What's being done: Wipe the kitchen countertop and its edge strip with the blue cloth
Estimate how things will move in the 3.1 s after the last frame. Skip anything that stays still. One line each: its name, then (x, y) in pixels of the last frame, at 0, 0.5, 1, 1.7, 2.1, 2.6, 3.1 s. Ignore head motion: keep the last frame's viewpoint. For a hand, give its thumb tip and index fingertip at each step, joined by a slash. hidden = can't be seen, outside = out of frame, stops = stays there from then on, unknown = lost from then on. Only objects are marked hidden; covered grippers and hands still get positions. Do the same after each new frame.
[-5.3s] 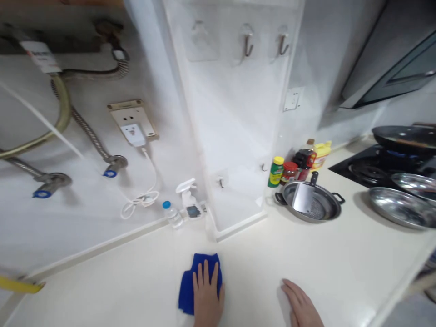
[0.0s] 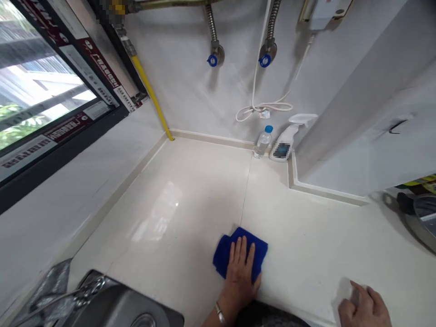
blue cleaning cloth: (240, 255) (168, 282) (130, 240) (191, 266) (287, 269) (345, 283) (354, 286)
left hand: (257, 272)/(254, 245) (186, 273)/(173, 257) (149, 227)/(132, 223) (209, 261)/(196, 244) (302, 285)/(301, 259) (369, 322)/(366, 280) (242, 268)/(229, 247)
right hand: (346, 302)/(352, 280) (345, 302)/(353, 280) (347, 298)/(352, 281) (343, 297)/(346, 277) (357, 298)/(354, 278) (375, 303)/(366, 284) (338, 298)/(330, 271)

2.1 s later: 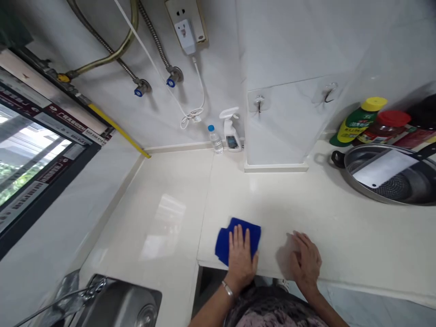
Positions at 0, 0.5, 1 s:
blue cleaning cloth: (238, 242) (282, 241) (291, 242)
left hand: (253, 252)/(247, 231) (304, 268)/(299, 235) (201, 249)/(192, 235)
right hand: (294, 251)/(292, 236) (301, 250)/(293, 237) (279, 255)/(270, 234)

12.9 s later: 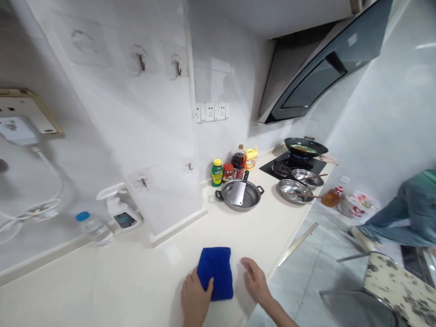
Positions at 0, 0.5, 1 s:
blue cleaning cloth: (215, 272) (201, 280) (198, 280)
left hand: (206, 277)/(196, 270) (190, 275)/(188, 273) (174, 282)/(177, 268)
right hand: (247, 271)/(241, 261) (247, 280)/(238, 270) (246, 281)/(238, 270)

